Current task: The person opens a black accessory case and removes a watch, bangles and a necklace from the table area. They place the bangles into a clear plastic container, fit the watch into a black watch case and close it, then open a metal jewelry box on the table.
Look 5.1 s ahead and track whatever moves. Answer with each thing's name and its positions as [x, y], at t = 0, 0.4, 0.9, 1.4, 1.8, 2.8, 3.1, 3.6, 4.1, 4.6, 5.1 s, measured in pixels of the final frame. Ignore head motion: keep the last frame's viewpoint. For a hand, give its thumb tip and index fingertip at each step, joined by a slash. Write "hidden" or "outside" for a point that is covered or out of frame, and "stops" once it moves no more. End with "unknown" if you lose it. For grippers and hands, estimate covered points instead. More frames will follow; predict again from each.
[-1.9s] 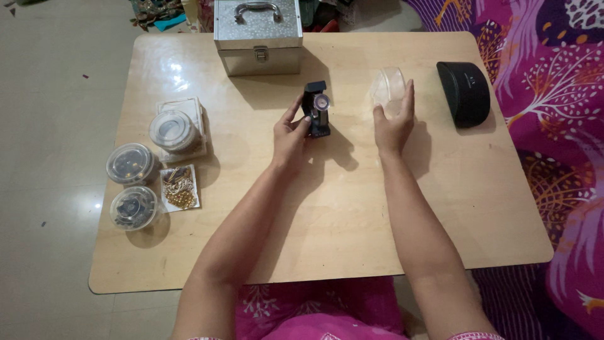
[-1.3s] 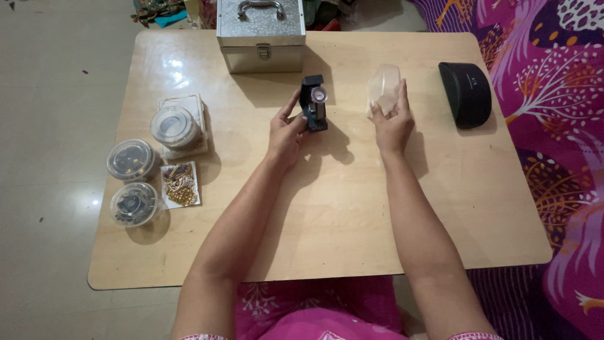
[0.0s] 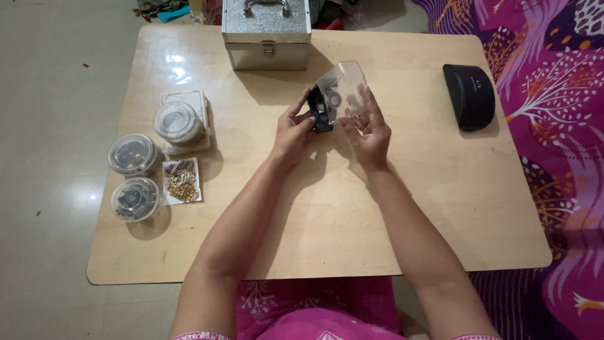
black watch case base with watch: [322, 106] [323, 106] [324, 104] [325, 103] [324, 103] [330, 101] [330, 101] [360, 90] [394, 91] stops
clear plastic watch case cover: [342, 90] [335, 94] [331, 99] [330, 100] [328, 100] [335, 100] [335, 100] [364, 90] [398, 89] stops
left hand: [316, 120]/[309, 88] [315, 118]/[305, 89] [315, 120]/[318, 96] [316, 118]/[315, 94] [315, 114]/[317, 95] [314, 113]/[319, 95] [315, 113]/[318, 96] [316, 113]/[314, 99] [318, 114]/[314, 95] [318, 115]/[311, 94] [302, 106]/[300, 90]
right hand: [342, 120]/[367, 88] [336, 123]/[359, 91] [332, 124]/[352, 92] [330, 124]/[351, 93] [328, 126]/[347, 94] [332, 125]/[335, 106] [332, 123]/[338, 99] [360, 113]/[369, 101] [393, 110]/[406, 93] [396, 113]/[405, 95] [418, 113]/[440, 83]

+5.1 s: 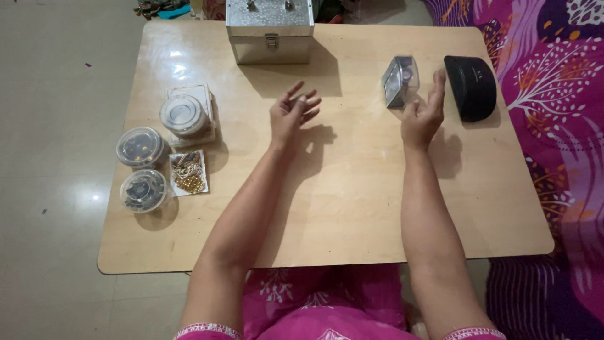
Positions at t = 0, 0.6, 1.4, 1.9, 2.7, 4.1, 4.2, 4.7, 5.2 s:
silver metal jewelry box: [271, 25] [271, 25] [271, 25] [273, 28] [318, 74] [332, 102] stops
left hand: [303, 97]/[301, 82] [232, 83]/[231, 69] [215, 59]/[224, 46] [225, 58]/[236, 42] [282, 112]/[275, 95] [295, 116]/[293, 91] [295, 129]/[290, 91] stops
right hand: [418, 103]/[439, 72] [338, 91]/[344, 64] [333, 39]/[313, 38] [332, 46]/[311, 44] [376, 98]/[357, 91] [334, 136]/[328, 142] [335, 132]/[328, 142] [336, 133]/[330, 139] [344, 134]/[342, 132]

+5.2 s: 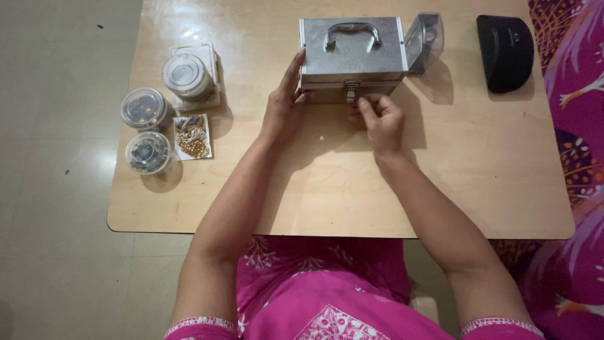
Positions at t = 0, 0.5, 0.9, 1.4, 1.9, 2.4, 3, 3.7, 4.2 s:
silver metal jewelry box: [352, 59] [353, 59] [354, 60] [353, 59] [352, 64] [350, 63] [352, 63] [351, 52] [352, 44]
left hand: [308, 94]/[303, 53] [304, 99]/[302, 51] [305, 96]/[303, 49] [302, 95]/[292, 47] [301, 97]/[297, 63] [297, 94]/[292, 57] [291, 79]/[296, 68] [298, 101]/[306, 83] [305, 97]/[311, 79]
right hand: [361, 100]/[359, 98] [365, 102]/[361, 92] [366, 102]/[362, 97] [410, 88]/[417, 75] [386, 97]/[404, 72] [386, 99]/[406, 63] [393, 83]/[410, 60] [408, 12]/[424, 2] [405, 20]/[408, 4]

